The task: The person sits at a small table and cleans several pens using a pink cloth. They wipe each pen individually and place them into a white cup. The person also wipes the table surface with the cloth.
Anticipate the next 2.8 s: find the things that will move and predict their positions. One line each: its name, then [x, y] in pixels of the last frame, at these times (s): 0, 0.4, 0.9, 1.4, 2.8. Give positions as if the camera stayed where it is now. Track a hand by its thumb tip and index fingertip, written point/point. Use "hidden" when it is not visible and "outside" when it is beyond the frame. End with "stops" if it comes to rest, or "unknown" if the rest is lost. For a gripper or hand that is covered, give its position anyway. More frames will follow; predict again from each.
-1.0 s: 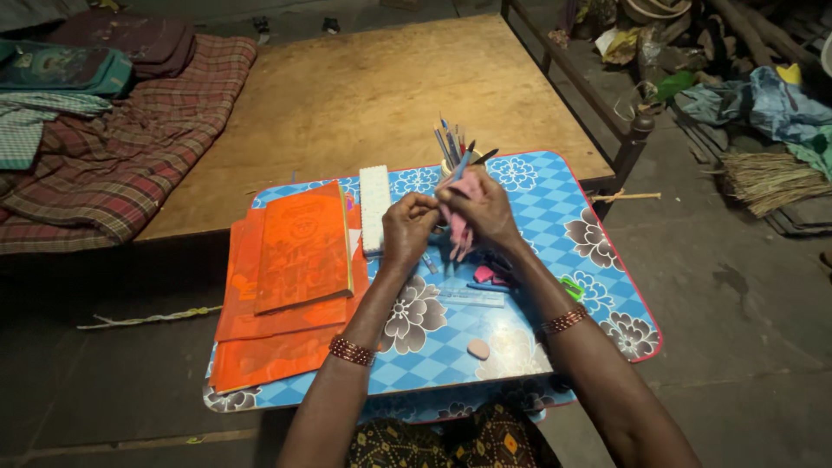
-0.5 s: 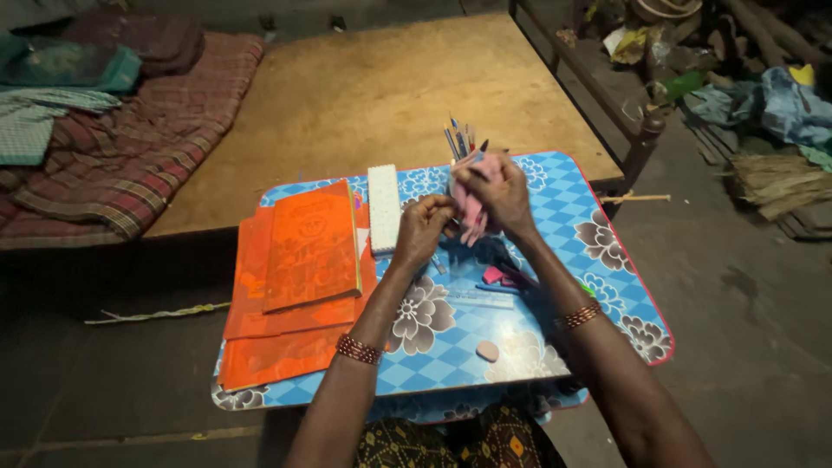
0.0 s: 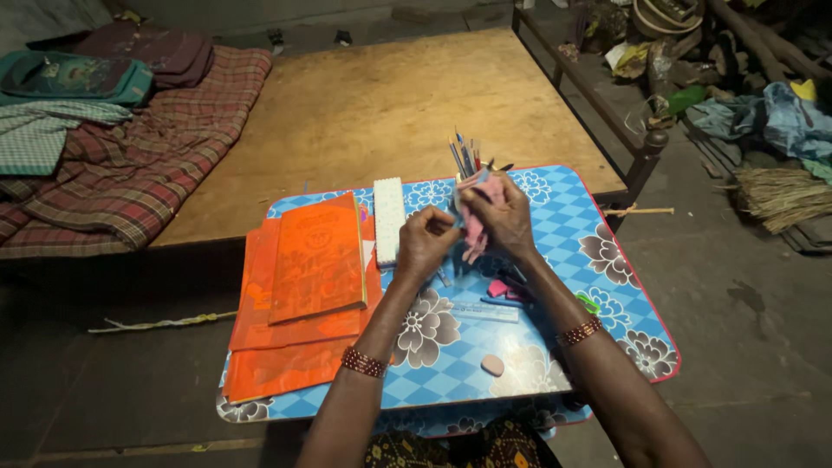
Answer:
pink cloth: [477, 214] [466, 236] [474, 229] [475, 226] [500, 203]
light blue pen with dark tip: [478, 186] [472, 192] [471, 197] [472, 192] [504, 188]
left hand: [458, 230]/[449, 224] [452, 226]/[444, 223] [452, 229]/[466, 232] [459, 234]/[455, 228] [469, 234]/[464, 227]
right hand: [466, 195]/[469, 185] [455, 209]/[456, 200] [462, 206]/[467, 199] [462, 208]/[465, 205] [492, 180]/[490, 175]

